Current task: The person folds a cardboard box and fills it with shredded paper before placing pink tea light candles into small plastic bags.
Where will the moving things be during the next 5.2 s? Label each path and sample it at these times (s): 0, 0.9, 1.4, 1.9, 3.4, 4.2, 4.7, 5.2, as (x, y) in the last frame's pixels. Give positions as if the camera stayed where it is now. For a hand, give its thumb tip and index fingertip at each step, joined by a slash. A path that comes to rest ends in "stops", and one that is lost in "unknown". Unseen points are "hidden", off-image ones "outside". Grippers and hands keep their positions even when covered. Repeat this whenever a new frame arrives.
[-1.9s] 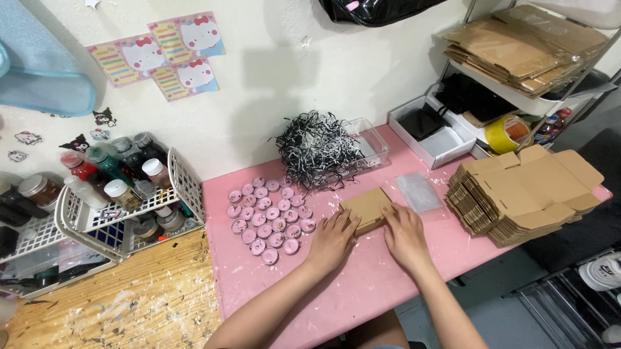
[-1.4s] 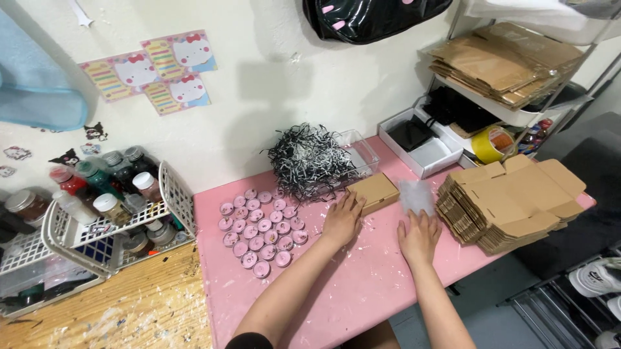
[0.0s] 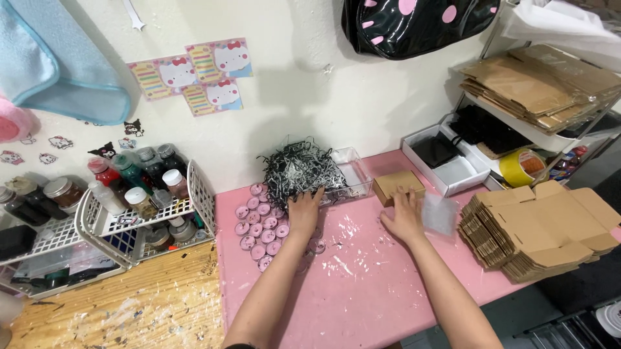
small folded cardboard box: (399, 186) (370, 159) stops
small clear plastic bag: hidden hidden hidden (419, 214) (423, 216) (364, 252) (361, 252) (371, 251)
left hand: (314, 203)/(320, 187) (325, 211)/(325, 190) (369, 249)/(369, 242) (359, 268)/(362, 259) (384, 279)/(386, 255) (359, 244)/(361, 240) (355, 239)/(357, 238) (368, 282)/(372, 255)
right hand: (382, 213)/(395, 190) (408, 200)/(417, 184) (406, 233)/(408, 231) (424, 226)/(426, 222) (413, 237)/(436, 237) (396, 254)/(387, 240) (368, 273)/(364, 267) (382, 259)/(381, 271)

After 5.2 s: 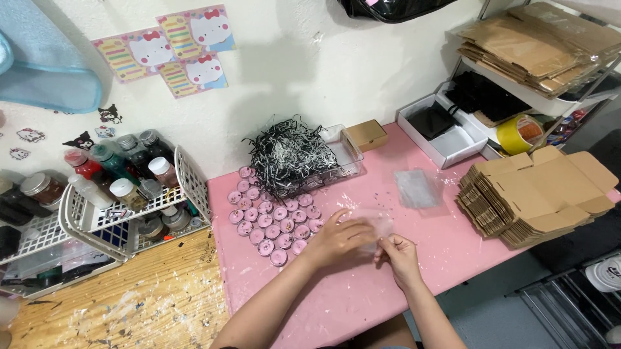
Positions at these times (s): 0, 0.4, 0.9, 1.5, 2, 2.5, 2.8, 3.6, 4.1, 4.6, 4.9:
small clear plastic bag: (371, 231) (358, 237) (363, 252) (362, 278) (369, 304) (359, 301) (356, 278) (361, 274) (359, 253) (359, 238) (357, 237)
pink tea light candle: (315, 225) (315, 225) (315, 225) (315, 225) (315, 225) (318, 226) (358, 217) (370, 230) (363, 230) (361, 226) (354, 229)
left hand: (370, 262)/(372, 236) (355, 224)/(355, 223) (362, 237)/(362, 236) (365, 256)/(364, 247) (369, 275)/(370, 274) (363, 277)/(365, 275) (357, 259)/(357, 256) (361, 252)/(362, 249) (357, 234)/(357, 229) (353, 222)/(353, 210) (349, 218)/(351, 214)
right hand: (382, 238)/(382, 250) (372, 246)/(376, 222) (380, 244)/(383, 233) (378, 256)/(373, 253) (324, 244)/(323, 215) (320, 235)/(323, 214) (365, 224)/(364, 200) (384, 239)/(363, 222) (372, 234)/(367, 210) (374, 225)/(364, 222) (368, 225)/(365, 222)

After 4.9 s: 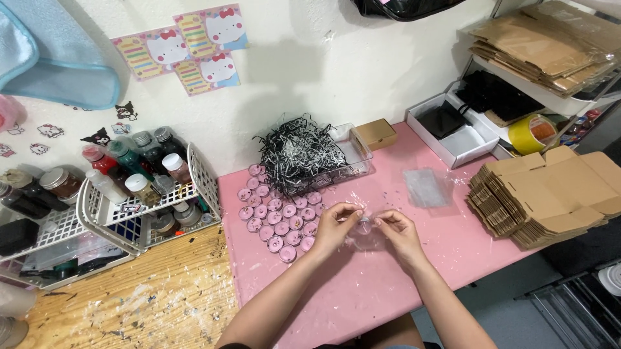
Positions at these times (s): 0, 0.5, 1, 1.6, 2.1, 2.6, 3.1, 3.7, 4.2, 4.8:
small clear plastic bag: (367, 233) (362, 227) (363, 224) (347, 204) stops
small clear plastic bag: hidden hidden hidden hidden (425, 186) (421, 193) (365, 244) (359, 249) (373, 270) (374, 296)
pink tea light candle: (365, 225) (364, 233) (362, 231) (353, 215) (351, 211) (348, 208) stops
left hand: (359, 214)/(361, 210) (359, 218)/(358, 213) (356, 218)/(350, 208) (365, 237)/(354, 213) (366, 234)/(354, 210) (368, 230)/(355, 202) (360, 229)/(361, 225) (361, 238)/(361, 222) (369, 255)/(366, 251) (371, 268)/(373, 267)
right hand: (378, 221)/(375, 218) (372, 222)/(373, 218) (372, 225)/(374, 212) (398, 195)/(400, 183) (426, 203)/(430, 202) (423, 193)/(423, 192) (382, 231)/(385, 212) (374, 242)/(372, 237) (367, 221)/(362, 219) (321, 221)/(322, 196)

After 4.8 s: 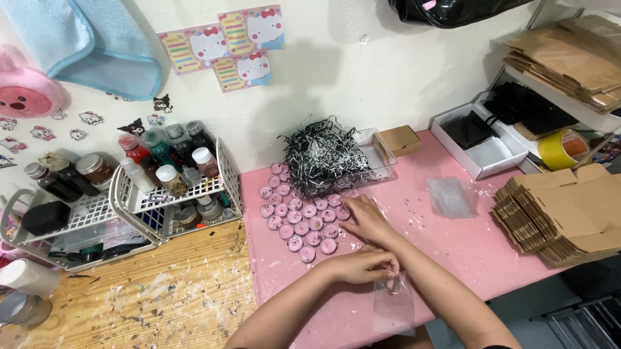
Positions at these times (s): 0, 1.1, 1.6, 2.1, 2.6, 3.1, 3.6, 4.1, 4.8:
small clear plastic bag: (393, 305) (393, 278) (392, 264) (387, 258) (389, 268) (383, 276) (394, 266) (404, 261) (394, 247)
pink tea light candle: (343, 213) (390, 237) (393, 234) (389, 237) (388, 242) (388, 253) (393, 253) (399, 251) (391, 242)
left hand: (392, 277)/(393, 276) (381, 254)/(382, 252) (385, 245)/(384, 243) (384, 240)/(382, 237) (383, 236)/(381, 235) (386, 240)/(379, 237) (384, 248)/(375, 240) (387, 258)/(379, 251) (384, 245)/(378, 241)
right hand: (340, 225)/(342, 200) (397, 245)/(385, 226) (398, 237)/(385, 222) (395, 236)/(384, 220) (394, 235)/(386, 223) (396, 240)/(395, 232) (402, 244)/(403, 236) (405, 248)/(402, 241) (400, 249)/(395, 237)

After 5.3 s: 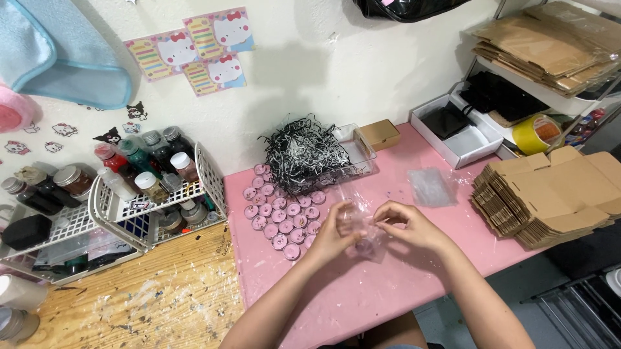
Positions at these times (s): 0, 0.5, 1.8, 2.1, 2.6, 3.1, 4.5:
small clear plastic bag: (363, 233) (379, 200) (372, 191) stops
small clear plastic bag: hidden hidden (422, 183) (363, 224) (365, 236) (367, 226) (359, 246)
pink tea light candle: (365, 246) (380, 212) (372, 199) stops
left hand: (364, 231)/(357, 204) (362, 234)/(354, 210) (368, 244)/(369, 224) (360, 227)/(363, 217) (354, 225)/(356, 221) (358, 226)/(336, 201) (359, 235)/(360, 231)
right hand: (380, 228)/(375, 220) (387, 214)/(388, 200) (428, 195)/(431, 190) (372, 234)/(372, 225) (375, 244)/(374, 245) (384, 230)/(390, 208) (374, 233)/(375, 227)

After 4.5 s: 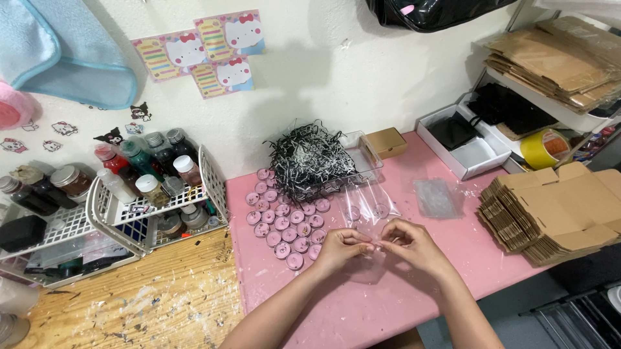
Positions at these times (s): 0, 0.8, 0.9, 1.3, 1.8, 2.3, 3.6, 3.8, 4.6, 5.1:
small clear plastic bag: (368, 258) (376, 280) (377, 282) (380, 303) (372, 313) (369, 314) (363, 285) (367, 282) (377, 245) (385, 218)
pink tea light candle: (317, 237) (317, 237) (317, 237) (317, 237) (317, 237) (314, 236) (376, 248) (375, 256) (382, 254) (384, 223)
left hand: (368, 246)/(369, 242) (377, 261)/(375, 247) (377, 266)/(372, 254) (382, 285)/(382, 276) (376, 285)/(378, 283) (371, 287)/(375, 287) (370, 258)/(370, 254) (370, 254)/(368, 253) (368, 245)/(366, 232) (372, 262)/(365, 236)
right hand: (383, 245)/(384, 238) (386, 257)/(383, 256) (385, 262)/(384, 259) (363, 230)/(358, 228) (323, 246)/(321, 221) (321, 245)/(316, 224) (388, 258)/(371, 239) (385, 254)/(371, 240) (388, 250)/(383, 239) (388, 218)/(390, 198)

